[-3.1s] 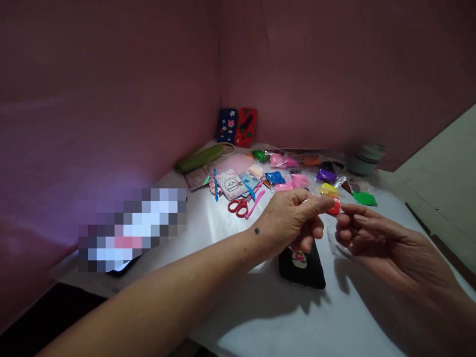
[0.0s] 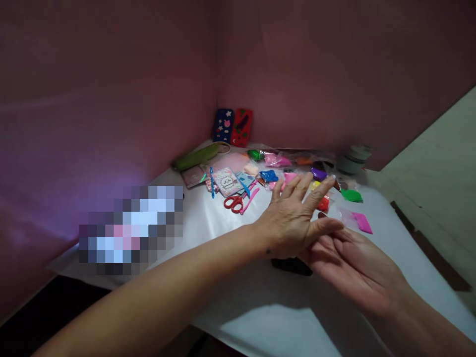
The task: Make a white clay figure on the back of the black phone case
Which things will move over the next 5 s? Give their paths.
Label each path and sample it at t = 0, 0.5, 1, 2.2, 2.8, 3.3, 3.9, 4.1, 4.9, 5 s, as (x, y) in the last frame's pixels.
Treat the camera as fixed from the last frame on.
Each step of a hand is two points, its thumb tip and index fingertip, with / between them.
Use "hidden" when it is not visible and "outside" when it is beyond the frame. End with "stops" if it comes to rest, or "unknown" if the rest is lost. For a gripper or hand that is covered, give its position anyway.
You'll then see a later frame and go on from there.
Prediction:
white clay piece: hidden (313, 216) (346, 204) (313, 210) (321, 215) (319, 218) (317, 215) (318, 217) (314, 218) (316, 220)
left hand: (345, 221)/(333, 179) (298, 185)/(300, 188) (302, 190)/(302, 185) (310, 210)/(326, 194) (315, 220)/(324, 204) (317, 217)/(318, 218) (309, 211)/(318, 215) (312, 212)/(318, 217) (311, 214)/(314, 218) (313, 219)/(313, 224)
right hand: (309, 215)/(299, 194) (314, 220)/(310, 206) (344, 204)/(340, 189) (324, 209)/(314, 219) (320, 217)/(315, 215) (316, 222)/(314, 217) (320, 218)/(313, 216) (319, 218)/(314, 215) (315, 218)/(315, 225) (313, 219)/(313, 226)

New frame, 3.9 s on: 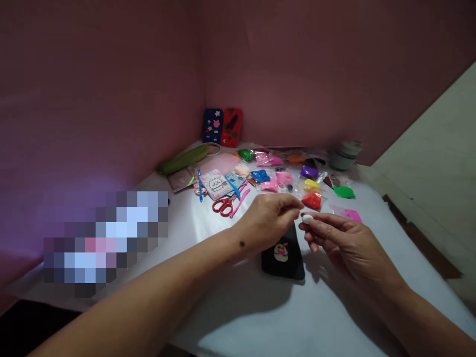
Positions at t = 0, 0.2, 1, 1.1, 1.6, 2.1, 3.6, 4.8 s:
left hand: (299, 213)/(308, 217) (302, 214)/(309, 218) (301, 215)/(304, 220) (303, 221)/(304, 226) (304, 224)/(306, 229) (300, 223)/(301, 230) (309, 224)/(306, 210) (300, 224)/(305, 208)
right hand: (310, 220)/(304, 218) (309, 221)/(304, 217) (305, 220)/(306, 227) (303, 221)/(304, 229) (302, 222)/(304, 232) (302, 227)/(301, 231) (307, 221)/(307, 231) (303, 225)/(304, 237)

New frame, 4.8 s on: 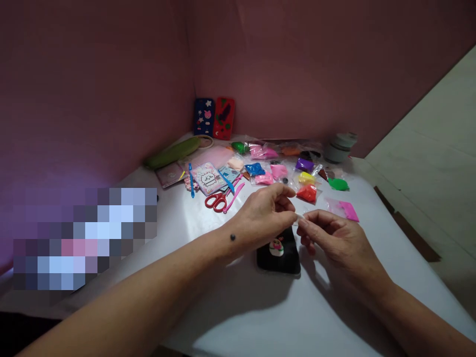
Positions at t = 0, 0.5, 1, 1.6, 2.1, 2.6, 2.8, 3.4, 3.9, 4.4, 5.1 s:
left hand: (294, 218)/(300, 202) (294, 220)/(304, 201) (295, 219)/(306, 203) (297, 222)/(310, 206) (300, 220)/(310, 204) (298, 221)/(312, 206) (298, 220)/(312, 207) (299, 218)/(312, 202) stops
right hand: (297, 219)/(299, 231) (295, 222)/(300, 233) (296, 226)/(300, 233) (295, 230)/(302, 235) (297, 227)/(302, 233) (298, 226)/(303, 234) (299, 222)/(304, 230) (302, 220)/(303, 224) (298, 223)/(300, 230) stops

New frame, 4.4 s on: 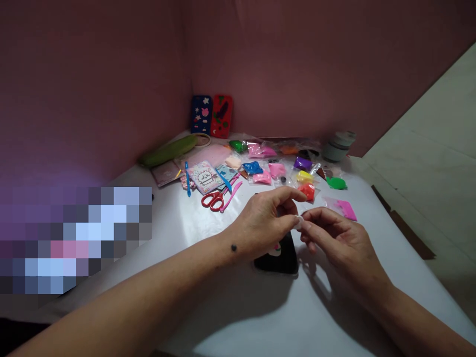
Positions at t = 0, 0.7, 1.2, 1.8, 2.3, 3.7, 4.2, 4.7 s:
left hand: (298, 219)/(309, 205) (299, 218)/(307, 203) (301, 219)/(308, 203) (302, 223)/(304, 204) (304, 221)/(304, 205) (298, 222)/(299, 208) stops

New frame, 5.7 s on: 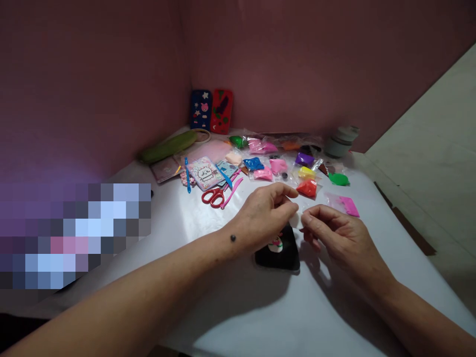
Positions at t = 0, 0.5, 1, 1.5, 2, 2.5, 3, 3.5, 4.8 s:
left hand: (297, 210)/(302, 199) (303, 220)/(303, 205) (300, 217)/(300, 202) (297, 212)/(300, 197) (299, 215)/(304, 197) (302, 219)/(304, 198) (300, 216)/(300, 199) (300, 218)/(299, 199) (301, 204)/(296, 195)
right hand: (301, 215)/(303, 228) (301, 213)/(304, 229) (299, 215)/(302, 227) (295, 219)/(299, 231) (294, 222)/(299, 230) (294, 225)/(299, 235) (297, 222)/(299, 233) (301, 215)/(301, 227) (299, 220)/(302, 231)

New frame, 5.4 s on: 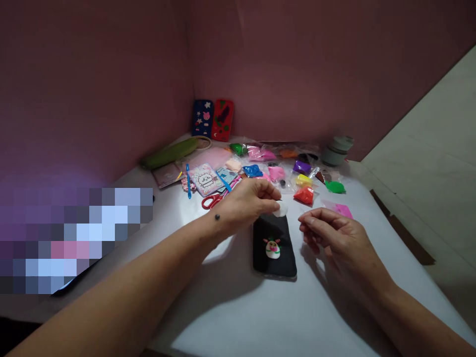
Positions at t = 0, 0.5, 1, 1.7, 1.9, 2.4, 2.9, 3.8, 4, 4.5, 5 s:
white clay piece: (280, 209) (265, 206) (269, 209) (279, 221) (269, 213) (286, 220) (280, 219) (272, 216) stops
black phone case: (273, 241) (273, 241) (269, 240) (263, 238) (262, 230) (267, 248) (265, 241) (269, 227) stops
left hand: (284, 210)/(284, 203) (266, 205)/(264, 197) (270, 208)/(269, 200) (279, 219)/(284, 213) (272, 215)/(277, 210) (283, 218)/(291, 214) (279, 216)/(286, 211) (271, 213)/(276, 205) (269, 211)/(274, 204) (270, 212)/(276, 206) (268, 206)/(272, 202)
right hand: (303, 216)/(302, 224) (296, 214)/(293, 217) unknown

